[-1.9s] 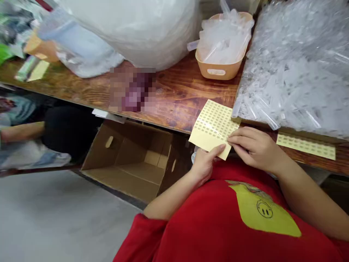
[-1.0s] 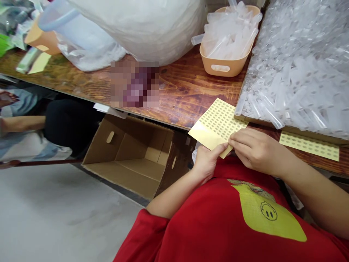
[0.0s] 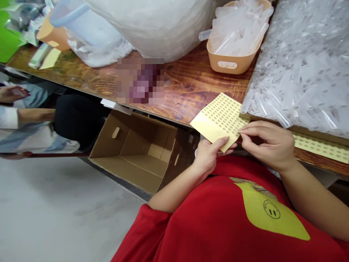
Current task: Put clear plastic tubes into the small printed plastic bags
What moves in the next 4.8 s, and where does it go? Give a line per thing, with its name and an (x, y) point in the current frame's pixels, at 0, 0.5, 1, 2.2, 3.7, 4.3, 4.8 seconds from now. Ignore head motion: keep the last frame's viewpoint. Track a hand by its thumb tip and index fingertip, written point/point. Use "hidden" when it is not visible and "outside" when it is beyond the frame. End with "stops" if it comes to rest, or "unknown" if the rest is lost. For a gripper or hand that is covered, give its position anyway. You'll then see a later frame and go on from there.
yellow sticker sheet: (219, 122) (224, 106) stops
clear plastic tube: hidden hidden (305, 118) (294, 145) (304, 152) (341, 133) hidden
left hand: (234, 137)/(230, 135) (240, 131)/(222, 138) (297, 122)/(313, 117) (291, 154)/(307, 147) (297, 156)/(286, 131) (282, 167)/(283, 143) (216, 133)/(206, 147)
right hand: (243, 135)/(239, 136) (285, 147)/(286, 147) (319, 145)/(325, 143) (309, 172)/(298, 154) (307, 160)/(303, 151) (330, 140)/outside (338, 96)/(344, 88)

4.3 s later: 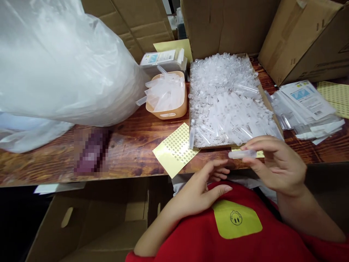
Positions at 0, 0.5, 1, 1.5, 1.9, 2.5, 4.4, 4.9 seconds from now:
yellow sticker sheet: (176, 150) (176, 150) (173, 152) (167, 164) (172, 161) (189, 159) (201, 150) (201, 150)
stack of printed plastic bags: (306, 109) (306, 109) (306, 109) (306, 109) (306, 109) (306, 109) hidden (313, 107)
left hand: (231, 190)/(228, 164) (174, 179)/(176, 192) (171, 173)/(177, 179) (181, 186)/(190, 184) (172, 180)/(185, 186) (185, 166)/(180, 154) (197, 148)/(191, 134) (194, 152)/(189, 132)
right hand: (242, 159)/(248, 152) (240, 122)/(237, 118) (237, 133)/(234, 128) (199, 179)/(191, 177) (193, 178)/(190, 174) (215, 161)/(209, 158) unknown

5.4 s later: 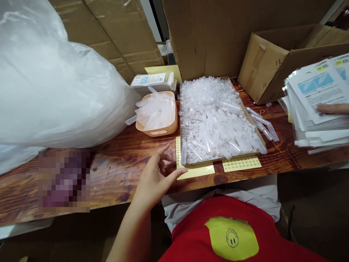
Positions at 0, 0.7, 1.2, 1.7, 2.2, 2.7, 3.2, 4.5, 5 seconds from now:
stack of printed plastic bags: (322, 102) (127, 198) (148, 182) (159, 172) (150, 159) stops
small bunch of clear tubes: hidden (299, 134) (273, 107) (274, 103) (247, 94) (279, 148) (265, 140) (255, 114) (262, 120)
left hand: (182, 166)/(169, 147) (123, 189)/(128, 178) (148, 172)/(149, 167) (152, 164)/(140, 158) (191, 167)/(179, 158) (184, 165)/(182, 156) (187, 164)/(183, 154) (184, 162)/(179, 152) (165, 184)/(158, 167)
right hand: (315, 109)/(304, 101) (280, 106)/(283, 105) (273, 110)/(272, 104) (270, 106)/(271, 104) (239, 98)/(238, 87) (261, 150)/(260, 143) (255, 139)/(255, 137) (244, 118)/(251, 114) (259, 111)/(257, 106)

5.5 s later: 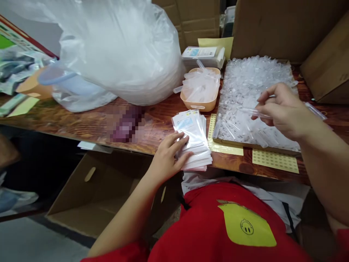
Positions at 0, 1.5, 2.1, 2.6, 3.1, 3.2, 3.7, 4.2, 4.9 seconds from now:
small bunch of clear tubes: (257, 112) (186, 155) (186, 147) (188, 154) hidden hidden hidden hidden hidden
small printed plastic bag: (191, 131) (186, 134) (179, 137) (185, 141) (186, 143) (185, 144) (281, 57) (287, 71) (287, 71)
left hand: (190, 151)/(189, 138) (180, 143)/(173, 128) (178, 142)/(164, 128) (193, 160)/(180, 134) (187, 158)/(185, 139) (181, 158)/(184, 141) (205, 133)/(199, 120) (187, 151)/(194, 136) (186, 143)/(193, 135)
right hand: (256, 109)/(259, 100) (200, 173)/(189, 170) (193, 161)/(185, 130) (190, 158)/(191, 140) (194, 153)/(191, 145) (197, 150)/(192, 151) (284, 64)/(282, 65) unknown

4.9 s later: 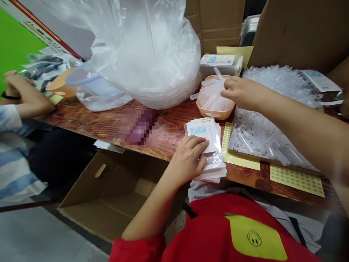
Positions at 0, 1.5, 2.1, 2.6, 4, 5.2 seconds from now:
small bunch of clear tubes: (225, 90) (213, 167) hidden hidden hidden hidden
small printed plastic bag: (204, 139) (215, 151) (226, 151) (235, 145) (316, 76) (316, 76)
small bunch of clear tubes: hidden hidden hidden hidden (235, 99) (235, 143)
small printed plastic bag: hidden hidden (197, 138) (197, 138) (197, 138) (208, 141)
left hand: (202, 153)/(210, 144) (214, 168)/(208, 142) (215, 178)/(227, 152) (222, 158)/(239, 147) (199, 156)/(206, 144) (195, 148)/(200, 136)
right hand: (230, 94)/(227, 98) (217, 166)/(212, 147) (231, 168)/(235, 171) (245, 156)/(241, 155) (235, 102)/(234, 97) (243, 168)/(239, 160)

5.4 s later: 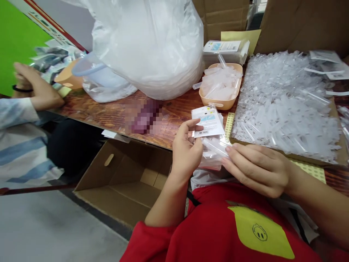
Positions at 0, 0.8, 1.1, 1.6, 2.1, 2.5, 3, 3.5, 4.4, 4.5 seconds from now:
small bunch of clear tubes: (216, 147) (212, 151) (215, 144) (216, 149) (222, 160) hidden hidden hidden hidden hidden
small printed plastic bag: (208, 128) (212, 133) (212, 133) (217, 140) (226, 142) (264, 117) (323, 78) (345, 64) stops
left hand: (200, 138)/(200, 122) (206, 138)/(190, 120) (206, 138)/(191, 119) (220, 158)/(202, 123) (218, 153)/(200, 120) (233, 135)/(231, 107) (212, 145)/(210, 134) (205, 141)/(207, 133) (201, 136)/(207, 130) (201, 135)/(207, 129)
right hand: (237, 176)/(224, 165) (219, 158)/(208, 140) (224, 152)/(213, 132) (222, 148)/(216, 134) (228, 152)/(220, 141) (256, 137)/(242, 141) unknown

